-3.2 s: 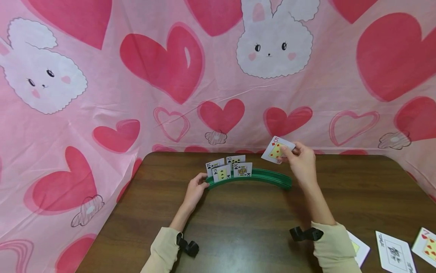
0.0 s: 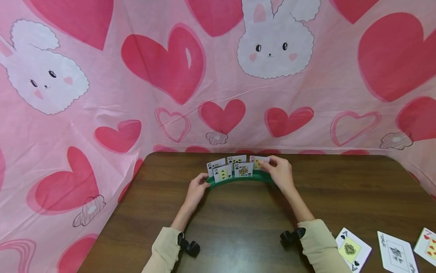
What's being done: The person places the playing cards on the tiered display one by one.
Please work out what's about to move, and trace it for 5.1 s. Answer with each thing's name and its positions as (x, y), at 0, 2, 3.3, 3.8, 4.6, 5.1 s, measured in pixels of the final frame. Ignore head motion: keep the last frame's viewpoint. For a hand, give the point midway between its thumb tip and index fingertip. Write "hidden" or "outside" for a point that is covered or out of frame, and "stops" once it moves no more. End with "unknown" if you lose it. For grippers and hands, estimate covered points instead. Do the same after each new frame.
seven of hearts playing card: (431, 248) hidden hidden hidden (307, 157) (286, 158)

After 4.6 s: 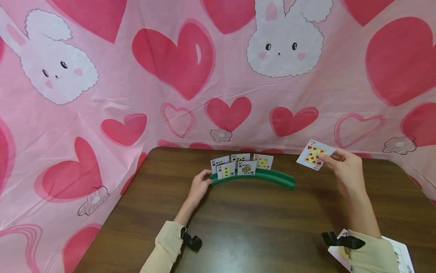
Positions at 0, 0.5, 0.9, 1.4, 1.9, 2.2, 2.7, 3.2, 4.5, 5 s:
seven of hearts playing card: (315, 155) (294, 156) (284, 158) (275, 164) (271, 169) (270, 169) stops
ace of spades playing card: (343, 252) (343, 252) (343, 252) (343, 252) (343, 252) (343, 252) (343, 252) (343, 252) (343, 252) (351, 249)
right hand: (323, 152) (299, 153) (290, 156) (282, 162) (277, 166) (276, 168) (274, 169) (273, 171) (326, 200) (339, 239)

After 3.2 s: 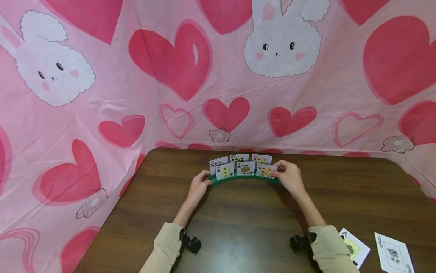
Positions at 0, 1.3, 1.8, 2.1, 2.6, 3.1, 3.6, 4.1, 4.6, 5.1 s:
ace of spades playing card: (351, 249) (351, 249) (349, 251) (343, 242) (346, 189) (332, 181) (322, 177) (313, 168) (303, 164) (294, 163)
right hand: (272, 171) (325, 200) (338, 238) (341, 230) (354, 182) (341, 172) (335, 166) (327, 163) (316, 159) (306, 157)

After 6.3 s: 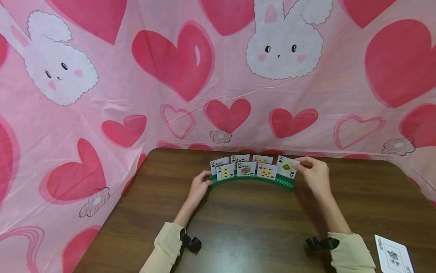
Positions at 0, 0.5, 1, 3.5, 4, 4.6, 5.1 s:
black and white joker card: (394, 257) (394, 257) (394, 257) (398, 197) (361, 180) (329, 175) (310, 175)
right hand: (295, 162) (293, 163) (292, 164) (404, 197) (368, 181) (339, 172) (318, 172)

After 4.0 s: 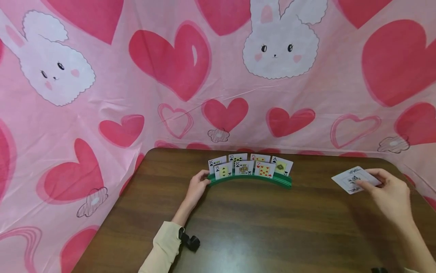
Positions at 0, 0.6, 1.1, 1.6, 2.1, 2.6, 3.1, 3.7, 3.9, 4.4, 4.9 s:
black and white joker card: (356, 180) (325, 174) (306, 175) (295, 175) (292, 176) (289, 177) (287, 177) stops
right hand: (363, 179) (336, 171) (314, 171) (302, 171) (298, 172) (296, 173) (293, 173) stops

